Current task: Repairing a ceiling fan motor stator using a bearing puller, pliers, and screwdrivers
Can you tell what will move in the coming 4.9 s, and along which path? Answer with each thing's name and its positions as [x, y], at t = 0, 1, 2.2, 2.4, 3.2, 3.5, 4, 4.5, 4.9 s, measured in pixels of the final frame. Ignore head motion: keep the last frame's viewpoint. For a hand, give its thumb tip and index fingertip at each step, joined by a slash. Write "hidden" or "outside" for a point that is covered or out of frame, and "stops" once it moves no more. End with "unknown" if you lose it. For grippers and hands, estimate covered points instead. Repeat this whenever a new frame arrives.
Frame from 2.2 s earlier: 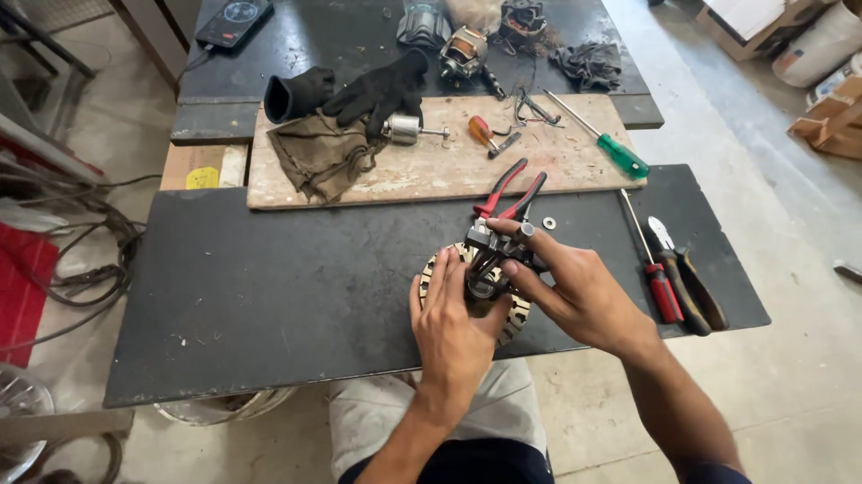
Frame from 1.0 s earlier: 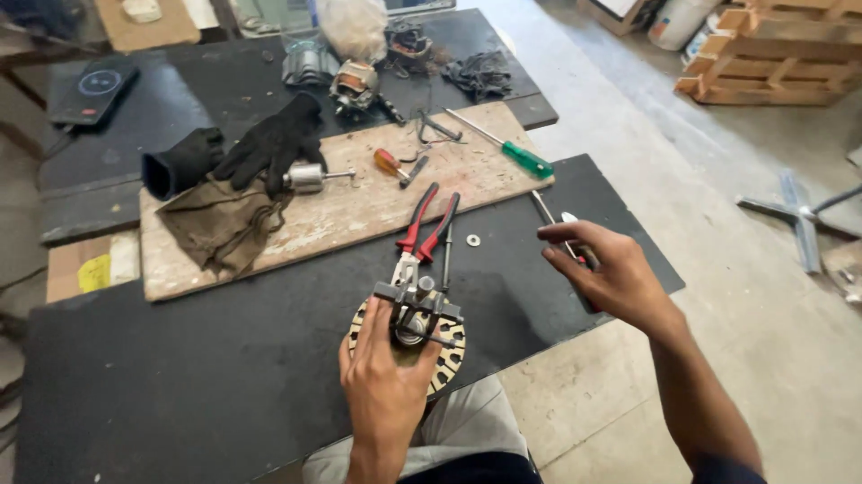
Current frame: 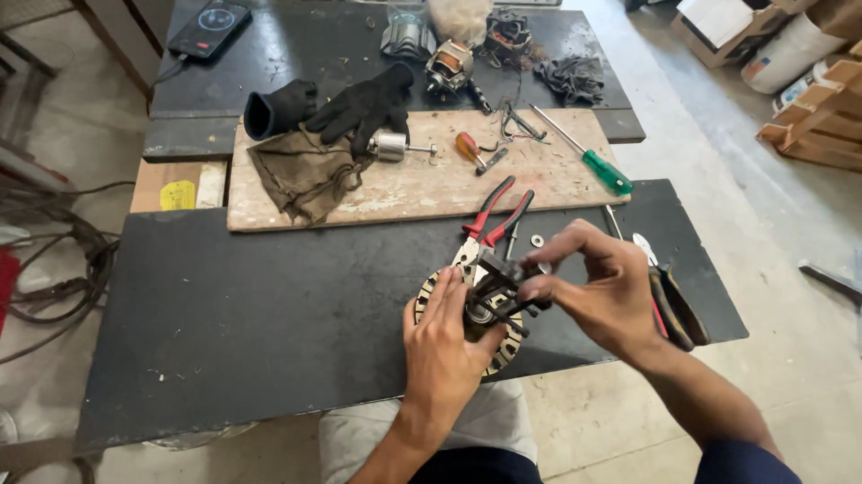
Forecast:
black metal bearing puller: [506, 286] [500, 280] [500, 280] [499, 280] [497, 278] [508, 279] [489, 273] [499, 267] [500, 266]
left hand: [505, 326]/[472, 289] [501, 319]/[465, 285] [499, 321]/[460, 278] [500, 319]/[461, 280] [499, 317]/[457, 279] [503, 317]/[462, 280] [498, 313]/[457, 279] [498, 309]/[452, 281] [507, 319]/[452, 287]
right hand: [521, 289]/[533, 262] [522, 271]/[519, 270] [526, 271]/[537, 251] [512, 270]/[543, 252] [526, 271]/[512, 223] [545, 275]/[531, 210] [479, 250]/[449, 242] [565, 233]/[498, 228] [477, 280]/[484, 236]

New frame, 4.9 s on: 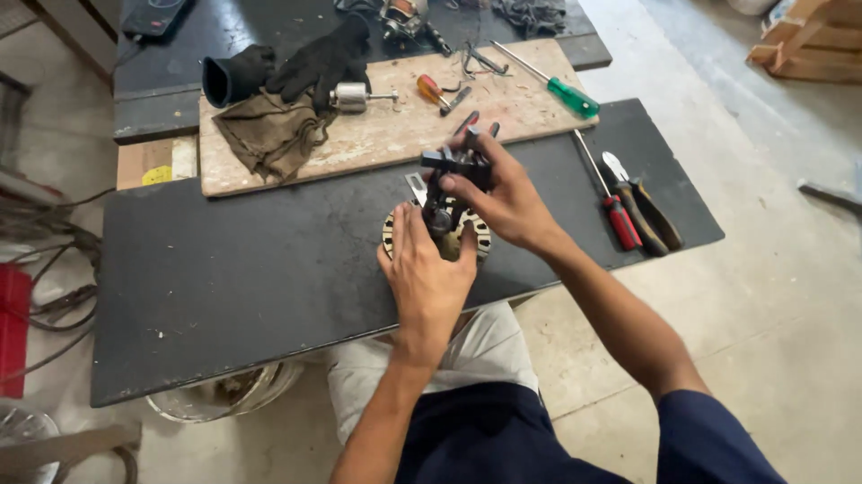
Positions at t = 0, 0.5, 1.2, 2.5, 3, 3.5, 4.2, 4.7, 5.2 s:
black metal bearing puller: [455, 172] [428, 168] [411, 155] [422, 184] [433, 175] [418, 172] [444, 177] [464, 172] [465, 185]
round slotted fan motor stator: [436, 238] [432, 235] [426, 229] [428, 244] [414, 239] [427, 238] [429, 235] [430, 220] [439, 238]
left hand: [473, 229]/[419, 208] [454, 253]/[401, 185] [434, 235]/[389, 185] [463, 261]/[379, 210] [475, 260]/[405, 231] [477, 272]/[373, 214] [475, 267]/[376, 209] [464, 308]/[386, 200] [474, 152]/[469, 155]
right hand: [434, 188]/[437, 145] [407, 176]/[404, 138] [394, 165]/[393, 140] [395, 212]/[397, 172] [401, 168]/[412, 157] [397, 196]/[390, 157] [433, 156]/[432, 173] [448, 149]/[454, 160] [427, 175]/[431, 144]

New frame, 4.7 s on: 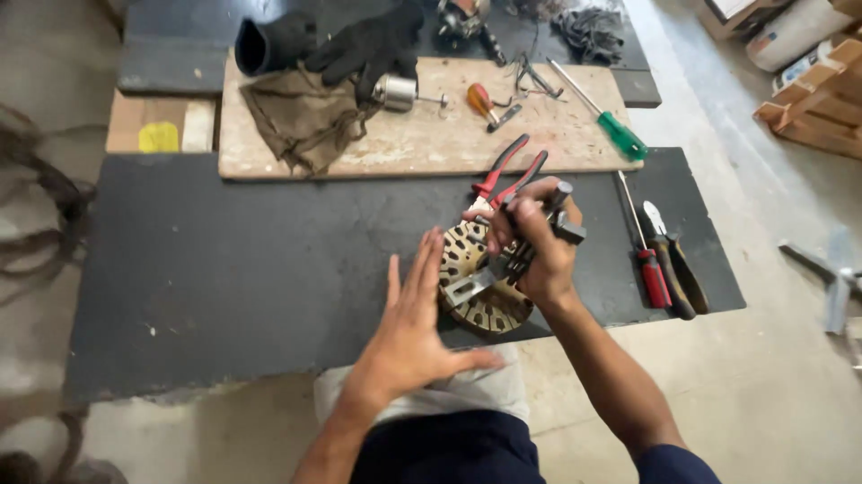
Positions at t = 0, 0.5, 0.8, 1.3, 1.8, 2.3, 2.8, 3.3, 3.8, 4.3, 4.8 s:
black metal bearing puller: [536, 231] [536, 248] [534, 245] [525, 232] [516, 239] [521, 241] [527, 238] [525, 248] [520, 257] [515, 257] [510, 244]
round slotted fan motor stator: [488, 276] [492, 294] [500, 294] [494, 297] [488, 303] [482, 296] [480, 295] [481, 295] [481, 295] [477, 299] [476, 292]
left hand: [501, 368]/[435, 238] [565, 223]/[551, 219] [499, 229]/[572, 248] [504, 208]/[546, 223] [500, 212]/[531, 191] [506, 227]/[516, 215] [534, 246]/[505, 208] [535, 214]/[503, 210] [490, 259]/[531, 190] [522, 232]/[495, 227] [523, 200]/[512, 198]
right hand: [524, 205]/[524, 214] [493, 226]/[502, 192] [484, 232]/[480, 226] [473, 232]/[485, 224] [466, 245]/[474, 264] [457, 240]/[466, 233] [468, 242]/[472, 238] [501, 224]/[482, 231] [507, 231]/[489, 248] [511, 236]/[473, 255] [493, 222]/[477, 226]

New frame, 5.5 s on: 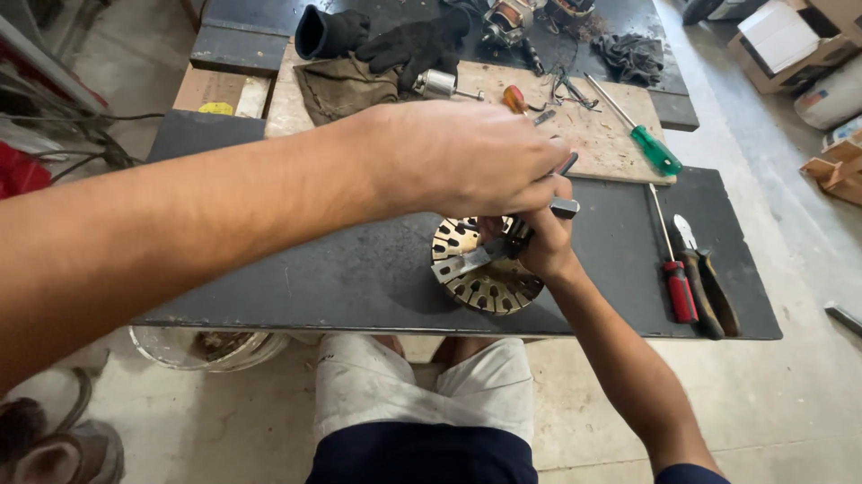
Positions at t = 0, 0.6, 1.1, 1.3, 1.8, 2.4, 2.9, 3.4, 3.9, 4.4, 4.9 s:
black metal bearing puller: [531, 219] [532, 217] [544, 223] [548, 215] [530, 205] [546, 207] [534, 204] [535, 204] [536, 215] [532, 223] [529, 207]
left hand: [531, 197]/[534, 178] [567, 184]/[552, 161] [578, 188]/[541, 187] [588, 170]/[543, 107] [478, 284]/[479, 279] [501, 276]/[497, 277] [482, 277]/[492, 267] [496, 285]/[502, 273] [515, 188]/[587, 155] [578, 222]/[545, 151] [484, 327]/[496, 299]
right hand: [511, 196]/[491, 223] [524, 197]/[502, 219] [517, 197]/[515, 210] [519, 191]/[526, 206] [501, 170]/[485, 195] [545, 168]/[518, 188] [522, 165]/[499, 188] [521, 166]/[500, 188] [508, 184]/[515, 202] [481, 193]/[487, 213] [498, 177]/[491, 193]

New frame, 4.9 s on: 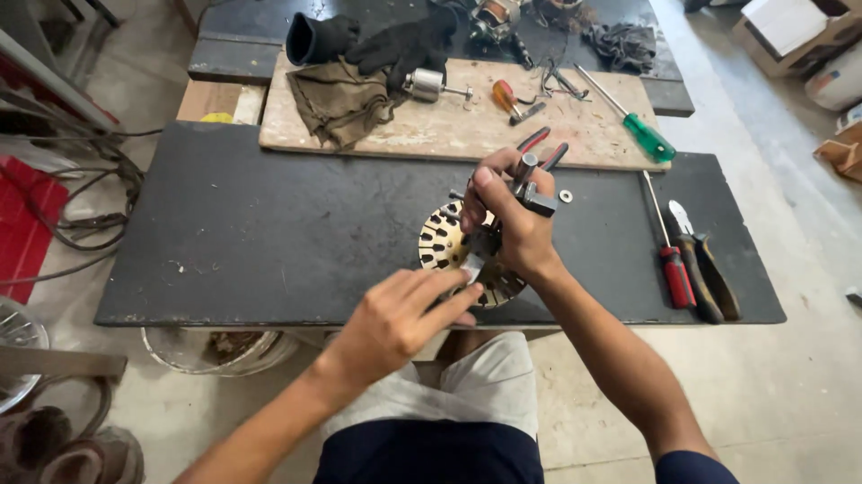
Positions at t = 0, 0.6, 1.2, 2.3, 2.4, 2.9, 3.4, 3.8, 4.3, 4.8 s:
black metal bearing puller: [513, 199] [511, 200] [513, 194] [528, 186] [530, 187] [520, 190] [507, 167] [503, 158] [514, 189] [516, 195]
left hand: [474, 318]/[485, 291] [484, 298]/[485, 279] [550, 196]/[542, 137] [547, 150]/[523, 140] [511, 159]/[522, 138] [498, 153]/[514, 147] [439, 239]/[448, 211] [446, 236]/[453, 210] [438, 255]/[456, 222] [480, 283]/[471, 219]
right hand: [481, 171]/[476, 187] [482, 172]/[475, 189] [481, 166]/[489, 187] [490, 164]/[487, 177] [494, 163]/[489, 177] [506, 161]/[501, 169] [501, 127]/[486, 146] [499, 114]/[490, 137] [505, 156]/[490, 173] [503, 165]/[480, 180]

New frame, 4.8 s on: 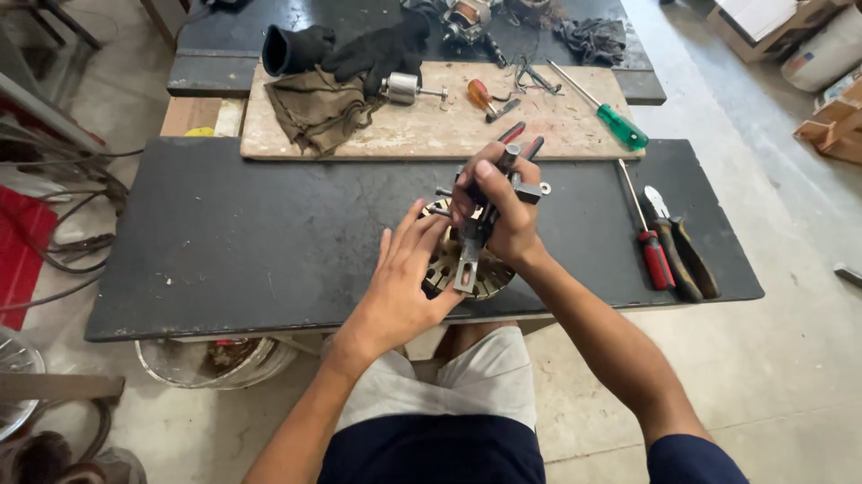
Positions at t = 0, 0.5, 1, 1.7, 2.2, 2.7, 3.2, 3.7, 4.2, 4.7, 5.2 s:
black metal bearing puller: [494, 195] [497, 188] [490, 186] [490, 185] [485, 194] [491, 192] [501, 188] [493, 199] [438, 195] [435, 207] [443, 204]
round slotted fan motor stator: [466, 249] [467, 242] [475, 221] [472, 229] [472, 229] [471, 226] [477, 230] [480, 232] [459, 237] stops
left hand: [467, 283]/[454, 221] [442, 273]/[457, 197] [495, 239]/[457, 169] [491, 238]/[462, 182] [491, 239]/[461, 181] [502, 298]/[447, 212] [488, 258]/[454, 195] [465, 244]/[467, 210] [476, 213]/[451, 211] [481, 229]/[462, 221] [482, 238]/[461, 220]
right hand: [479, 166]/[460, 182] [489, 164]/[458, 181] [505, 156]/[462, 175] [502, 207]/[467, 146] [493, 219]/[460, 155] [486, 236]/[465, 165] [473, 230]/[491, 139] [468, 240]/[494, 149] [493, 250]/[511, 148] [513, 185]/[502, 159] [484, 177]/[497, 204]

